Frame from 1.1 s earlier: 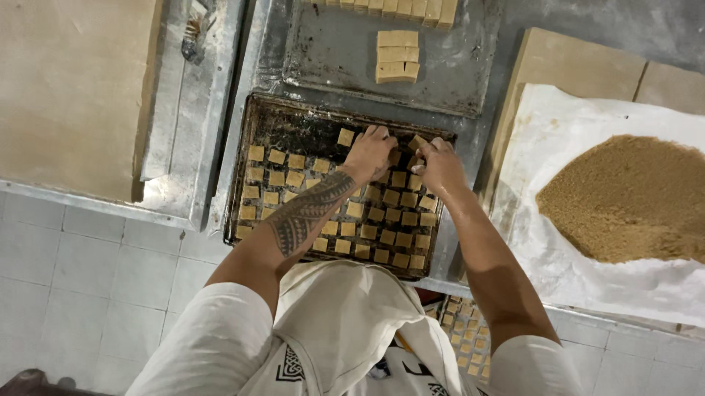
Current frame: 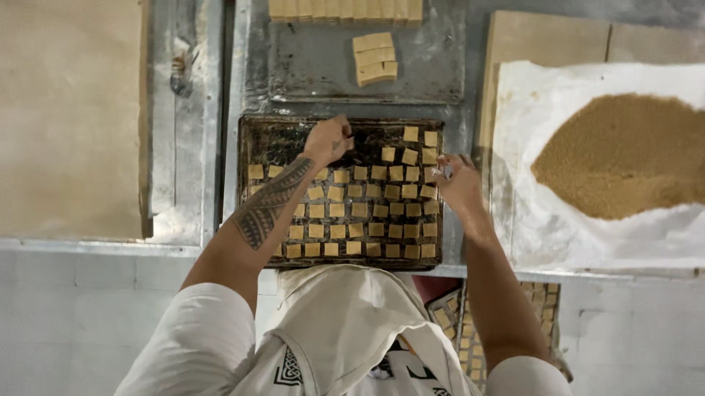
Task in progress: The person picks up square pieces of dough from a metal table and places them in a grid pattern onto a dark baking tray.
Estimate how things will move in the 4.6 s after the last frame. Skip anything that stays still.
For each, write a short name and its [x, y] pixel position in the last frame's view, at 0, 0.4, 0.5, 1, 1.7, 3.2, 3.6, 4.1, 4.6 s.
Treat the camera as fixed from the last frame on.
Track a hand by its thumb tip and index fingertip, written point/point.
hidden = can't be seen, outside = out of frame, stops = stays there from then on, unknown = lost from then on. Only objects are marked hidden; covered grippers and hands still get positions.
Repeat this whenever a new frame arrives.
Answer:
strip of cut dough squares: [377, 74] [377, 74] [377, 74] [382, 70] [381, 78] [323, 106] [266, 131] [267, 134] [270, 136]
square dough piece: [347, 141] [392, 139] [390, 139] [401, 139] stops
left hand: [349, 136]/[345, 134] [400, 128]/[400, 124] [385, 114]/[383, 112] [375, 102]/[372, 66] [364, 73]/[366, 36] [311, 115]/[303, 112] [252, 133]/[243, 122] [254, 137]/[260, 129] [257, 137]/[263, 129]
right hand: [432, 175]/[442, 160] [434, 176]/[441, 164] [434, 169]/[440, 155] [398, 79]/[404, 65] [396, 77]/[406, 69] [337, 108]/[343, 99] [281, 127]/[286, 111] [275, 137]/[275, 126] [281, 135]/[279, 124]

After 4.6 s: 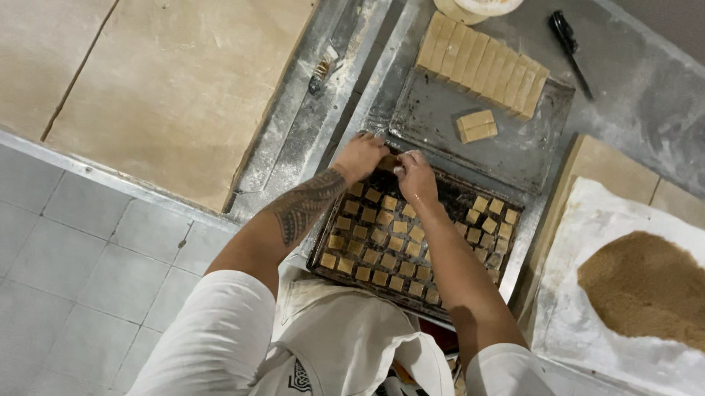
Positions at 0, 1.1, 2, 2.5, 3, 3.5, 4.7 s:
left hand: [376, 160]/[383, 154] [442, 190]/[438, 194] [414, 221]/[420, 212] [419, 217]/[419, 214] [442, 199]/[439, 194] [442, 205]/[442, 188] [381, 160]/[384, 155]
right hand: [398, 166]/[400, 156] [471, 209]/[471, 209] [479, 192]/[479, 187] [468, 205]/[474, 194] [475, 215]/[480, 202] [467, 220]/[473, 203] [400, 168]/[402, 160]

